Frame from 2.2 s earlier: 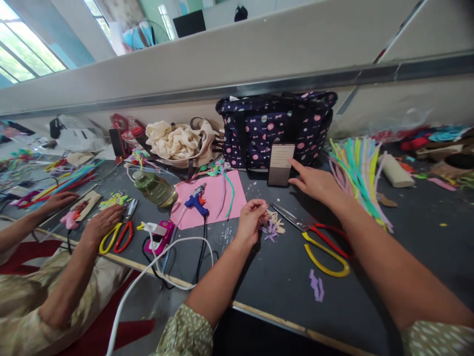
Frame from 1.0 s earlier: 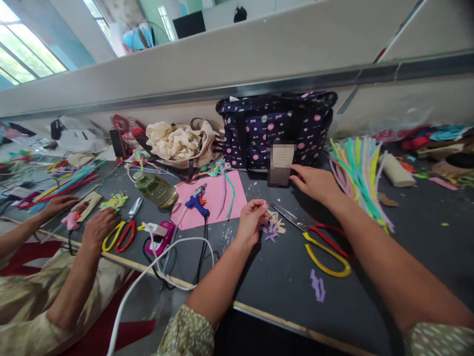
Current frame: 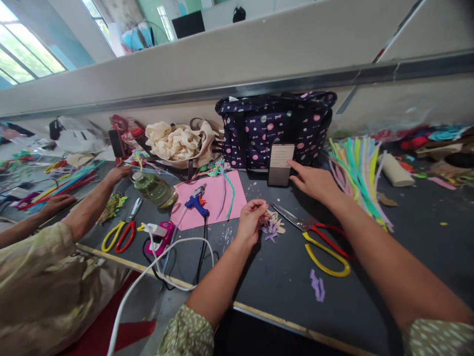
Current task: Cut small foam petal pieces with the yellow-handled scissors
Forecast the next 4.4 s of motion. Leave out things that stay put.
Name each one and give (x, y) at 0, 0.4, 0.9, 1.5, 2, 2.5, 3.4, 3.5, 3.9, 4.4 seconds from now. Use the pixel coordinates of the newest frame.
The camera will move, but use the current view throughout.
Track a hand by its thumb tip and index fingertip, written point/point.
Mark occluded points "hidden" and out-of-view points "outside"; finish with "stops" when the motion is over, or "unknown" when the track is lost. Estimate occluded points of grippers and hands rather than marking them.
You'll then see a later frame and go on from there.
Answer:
scissors with yellow and red handles: (313, 237) (313, 237) (313, 237) (313, 237) (313, 237) (313, 237) (313, 237) (313, 237) (313, 238) (316, 228)
right hand: (292, 177)/(290, 161) (292, 176)/(290, 160) (294, 176)/(290, 160) (293, 175)/(291, 158) (292, 176)/(288, 160) (302, 186)/(297, 171) (298, 194)/(295, 183) (305, 207)/(301, 198) (315, 242)/(308, 223) (316, 237)/(310, 211)

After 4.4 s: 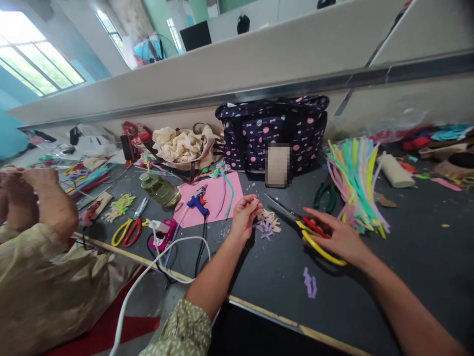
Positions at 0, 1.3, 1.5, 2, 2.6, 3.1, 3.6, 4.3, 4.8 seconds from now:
scissors with yellow and red handles: (305, 225) (294, 233) (293, 233) (294, 232) (293, 232) (294, 232) (294, 233) (293, 233) (290, 235)
right hand: (308, 235)/(304, 210) (294, 243)/(288, 220) (293, 243)/(289, 221) (293, 242)/(289, 220) (293, 240)/(291, 219) (294, 240)/(292, 218) (293, 241)/(291, 219) (293, 242)/(290, 220) (293, 243)/(288, 224)

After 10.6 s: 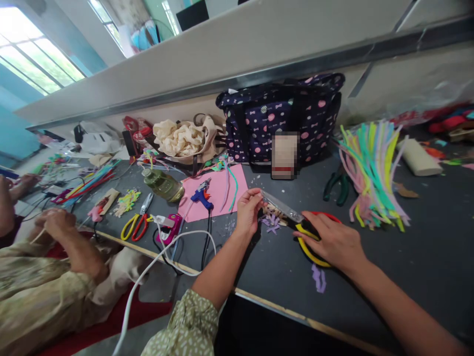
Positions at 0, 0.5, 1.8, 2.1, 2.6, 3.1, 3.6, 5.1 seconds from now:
scissors with yellow and red handles: (302, 226) (303, 227) (322, 222) (326, 222) (327, 218) (327, 218) (327, 218) (320, 214)
small purple petal piece: (264, 195) (266, 195) (270, 204) hidden hidden hidden hidden hidden
small purple petal piece: (315, 272) (315, 272) (315, 272) (315, 272) (315, 272) (305, 248) (301, 229) (274, 202)
left hand: (262, 195)/(259, 191) (264, 195)/(261, 191) (270, 202)/(273, 199) (273, 199)/(271, 195) (277, 199)/(279, 196) (273, 205)/(280, 213) (308, 232)/(305, 228) (276, 201)/(274, 201)
right hand: (301, 232)/(303, 213) (302, 233)/(303, 213) (321, 227)/(318, 212) (326, 236)/(319, 237) (318, 258)/(320, 263) (314, 244)/(314, 249) (311, 234)/(305, 235) (331, 223)/(326, 205)

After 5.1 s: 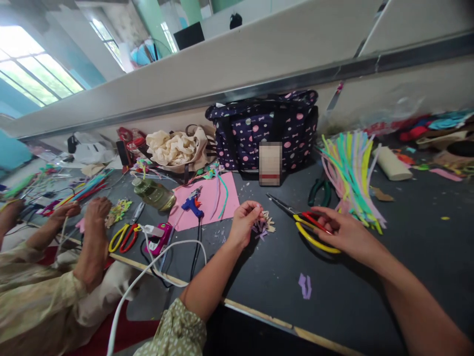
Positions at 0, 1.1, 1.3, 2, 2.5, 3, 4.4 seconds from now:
scissors with yellow and red handles: (304, 220) (301, 237) (300, 236) (296, 237) stops
right hand: (314, 228)/(310, 211) (301, 238)/(294, 222) (301, 238)/(293, 223) (297, 239)/(291, 225) (296, 239)/(291, 226) (296, 238)/(290, 225) (290, 236)/(292, 224)

